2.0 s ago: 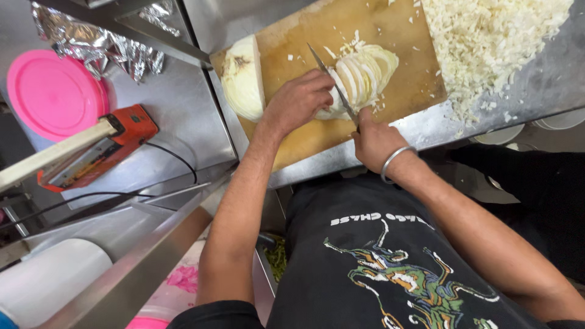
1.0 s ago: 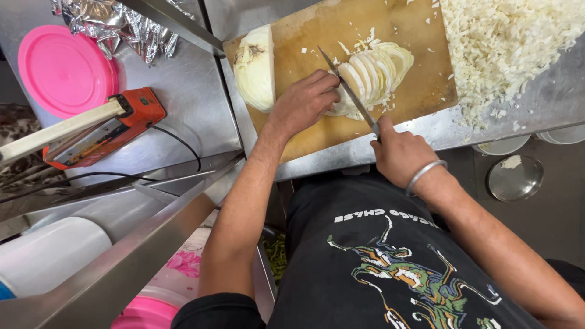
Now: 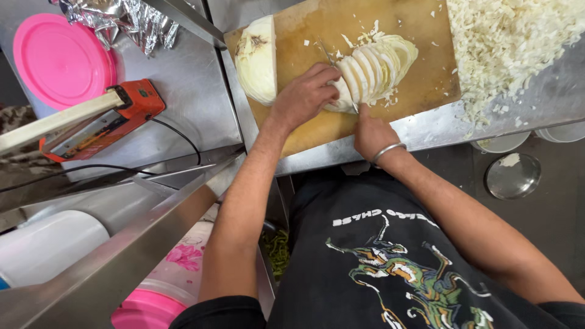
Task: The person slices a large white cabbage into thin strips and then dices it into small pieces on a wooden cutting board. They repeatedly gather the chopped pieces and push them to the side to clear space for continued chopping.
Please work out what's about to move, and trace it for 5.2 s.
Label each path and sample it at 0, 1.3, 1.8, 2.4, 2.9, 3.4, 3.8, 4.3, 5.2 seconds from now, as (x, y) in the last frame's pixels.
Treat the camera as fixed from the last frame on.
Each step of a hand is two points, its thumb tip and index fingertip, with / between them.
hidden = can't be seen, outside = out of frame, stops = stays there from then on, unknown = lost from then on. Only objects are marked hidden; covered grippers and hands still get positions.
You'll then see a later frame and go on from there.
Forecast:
black-handled kitchen knife: (348, 95) (341, 94) (345, 104) (343, 95) (339, 110) (340, 101) (360, 125) (401, 116) (364, 120)
white cabbage piece: (369, 74) (331, 78) (336, 74) (325, 75) (330, 78) (318, 79) (319, 74) (416, 53) (394, 96)
small stack of cabbage slices: hidden hidden hidden hidden hidden hidden hidden (350, 84) (321, 109)
left hand: (335, 103)/(332, 97) (327, 106)/(328, 104) (317, 106)/(322, 104) (317, 108)/(322, 105) (311, 110)/(319, 108) (312, 109)/(320, 107) (318, 113)/(318, 108) (345, 87)/(330, 65) (337, 96)/(306, 83)
right hand: (362, 127)/(367, 114) (353, 128)/(361, 108) (361, 147)/(372, 131) (355, 128)/(361, 110) (356, 148)/(366, 133) (350, 131)/(356, 118) (388, 169)/(399, 152) (423, 164)/(436, 153) (381, 147)/(378, 121)

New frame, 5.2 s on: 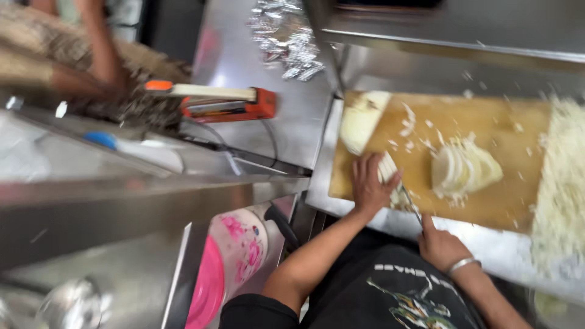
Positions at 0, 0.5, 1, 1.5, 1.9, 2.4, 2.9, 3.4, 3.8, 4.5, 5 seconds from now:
black-handled kitchen knife: (413, 208) (416, 196) (453, 198) (561, 234) (531, 245) (509, 227) (519, 209) (496, 196) (495, 193) (492, 180) (480, 180)
white cabbage piece: (464, 169) (464, 169) (464, 169) (487, 157) (513, 174) (511, 171) (529, 150) (534, 156) (526, 161) (525, 162) (520, 161)
small stack of cabbage slices: (387, 175) (371, 180) (447, 174) stops
left hand: (401, 173)/(381, 154) (389, 176)/(367, 159) (383, 157)/(405, 133) (422, 143)/(486, 168) (444, 161)/(502, 177) (444, 166)/(479, 155) (452, 153)/(492, 137) (467, 150)/(474, 149) (475, 155)/(472, 155) (472, 158)/(473, 157) (471, 157)/(469, 156)
right hand: (420, 238)/(425, 215) (435, 227)/(442, 215) (472, 239)/(482, 224) (542, 262)/(563, 267) (512, 273)/(526, 279) (497, 254)/(507, 259) (506, 231)/(519, 235) (490, 224)/(504, 218) (493, 221)/(505, 211) (486, 217)/(497, 205) (483, 216)/(492, 203)

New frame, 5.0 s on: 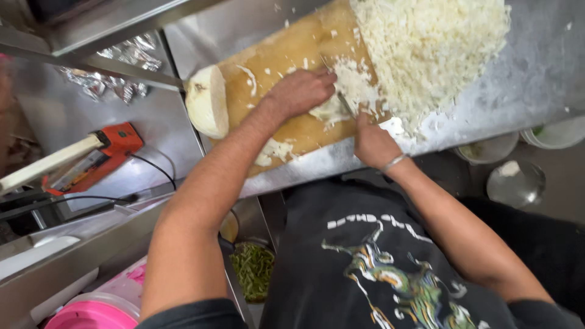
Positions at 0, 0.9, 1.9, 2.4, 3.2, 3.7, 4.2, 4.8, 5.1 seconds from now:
black-handled kitchen knife: (347, 105) (383, 90) (352, 108) (346, 106) (372, 98) (363, 105) (352, 100) (342, 99) (341, 96)
white cabbage piece: (327, 99) (324, 94) (332, 94) (333, 98) (331, 92) (326, 84) (323, 89) stops
left hand: (321, 93)/(320, 92) (319, 105)/(325, 93) (318, 87)/(320, 85) (321, 91)/(322, 85) (327, 107)/(330, 85) (315, 102)/(321, 87) (318, 91)/(321, 83) stops
right hand: (363, 138)/(367, 120) (386, 123)/(397, 110) (367, 143)/(368, 117) (363, 141)/(364, 117) (379, 127)/(386, 112) (370, 140)/(379, 118) (368, 132)/(367, 110) (358, 129)/(361, 112) (357, 128)/(359, 113)

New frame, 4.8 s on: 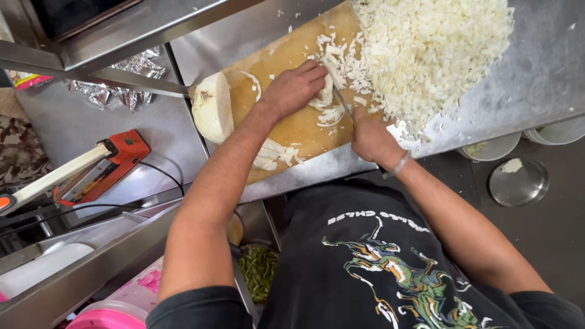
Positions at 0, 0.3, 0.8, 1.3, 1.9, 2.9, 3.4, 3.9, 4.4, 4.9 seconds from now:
black-handled kitchen knife: (344, 103) (342, 100) (378, 98) (361, 107) (354, 96) (353, 99) (367, 121) (371, 121) (365, 111) (348, 103)
white cabbage piece: (323, 94) (324, 94) (327, 85) (333, 89) (334, 97) (336, 98) (333, 98) (334, 97) (336, 98) (332, 102)
left hand: (318, 98)/(320, 87) (317, 98)/(319, 88) (320, 101)/(327, 80) (318, 97)/(324, 90) (323, 89)/(322, 88) (325, 92)/(325, 87) (323, 115)/(331, 87) (325, 109)/(331, 88) (317, 99)/(329, 87) (319, 88)/(319, 87)
right hand: (360, 131)/(362, 115) (358, 130)/(360, 116) (384, 128)/(392, 114) (371, 139)/(381, 116) (363, 135)/(367, 119) (360, 128)/(364, 117) (379, 145)/(385, 124) (376, 154)/(386, 136) (371, 144)/(380, 127) (363, 139)/(369, 127)

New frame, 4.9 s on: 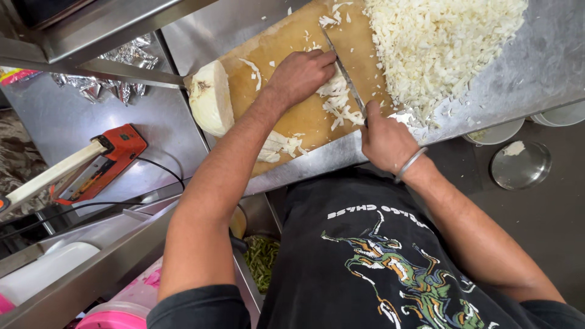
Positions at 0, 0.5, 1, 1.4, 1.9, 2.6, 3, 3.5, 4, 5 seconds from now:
black-handled kitchen knife: (352, 90) (348, 85) (349, 98) (366, 87) (357, 88) (364, 88) (392, 95) (359, 94) (355, 95) (339, 95)
white cabbage piece: (335, 89) (330, 88) (330, 87) (330, 88) (317, 76) (315, 76) (315, 82) (325, 82) (327, 93) (322, 91)
left hand: (322, 74)/(322, 73) (323, 74)/(320, 74) (318, 77)/(315, 75) (313, 83)/(313, 84) (324, 113)/(323, 101) (345, 127)/(349, 120) (338, 121)/(323, 94) (327, 104)/(315, 54) (316, 97)/(315, 88) (316, 96)/(315, 85)
right hand: (367, 129)/(374, 116) (363, 128)/(369, 112) (362, 128)/(363, 106) (370, 113)/(379, 95) (360, 118)/(368, 103) (373, 120)/(381, 102) (395, 124)/(406, 107) (369, 128)/(379, 111) (364, 127)/(372, 113) (352, 129)/(359, 106)

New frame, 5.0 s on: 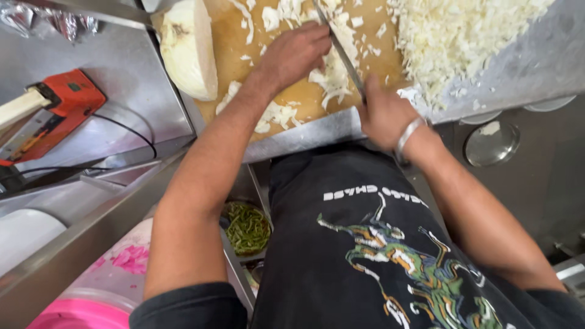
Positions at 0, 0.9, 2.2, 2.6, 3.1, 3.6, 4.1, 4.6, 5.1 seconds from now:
black-handled kitchen knife: (350, 69) (374, 68) (340, 73) (338, 77) (325, 75) (316, 68) (396, 60) (370, 63) (352, 74)
white cabbage piece: (334, 62) (321, 53) (320, 61) (319, 61) (319, 54) (309, 47) (327, 49) (343, 47) (337, 53)
left hand: (325, 67)/(327, 53) (325, 58)/outside (320, 103)/(319, 91) (316, 97)/(318, 94) (313, 99)/(314, 97) (308, 100)/(309, 99) (311, 75)/(283, 7) (329, 78)/(330, 48) (317, 81)/(319, 67)
right hand: (361, 108)/(371, 83) (379, 105)/(393, 85) (365, 119)/(371, 95) (356, 117)/(361, 94) (349, 116)/(354, 92) (337, 108)/(342, 88) (397, 97)/(412, 81) (379, 104)/(393, 86) (368, 113)/(379, 92)

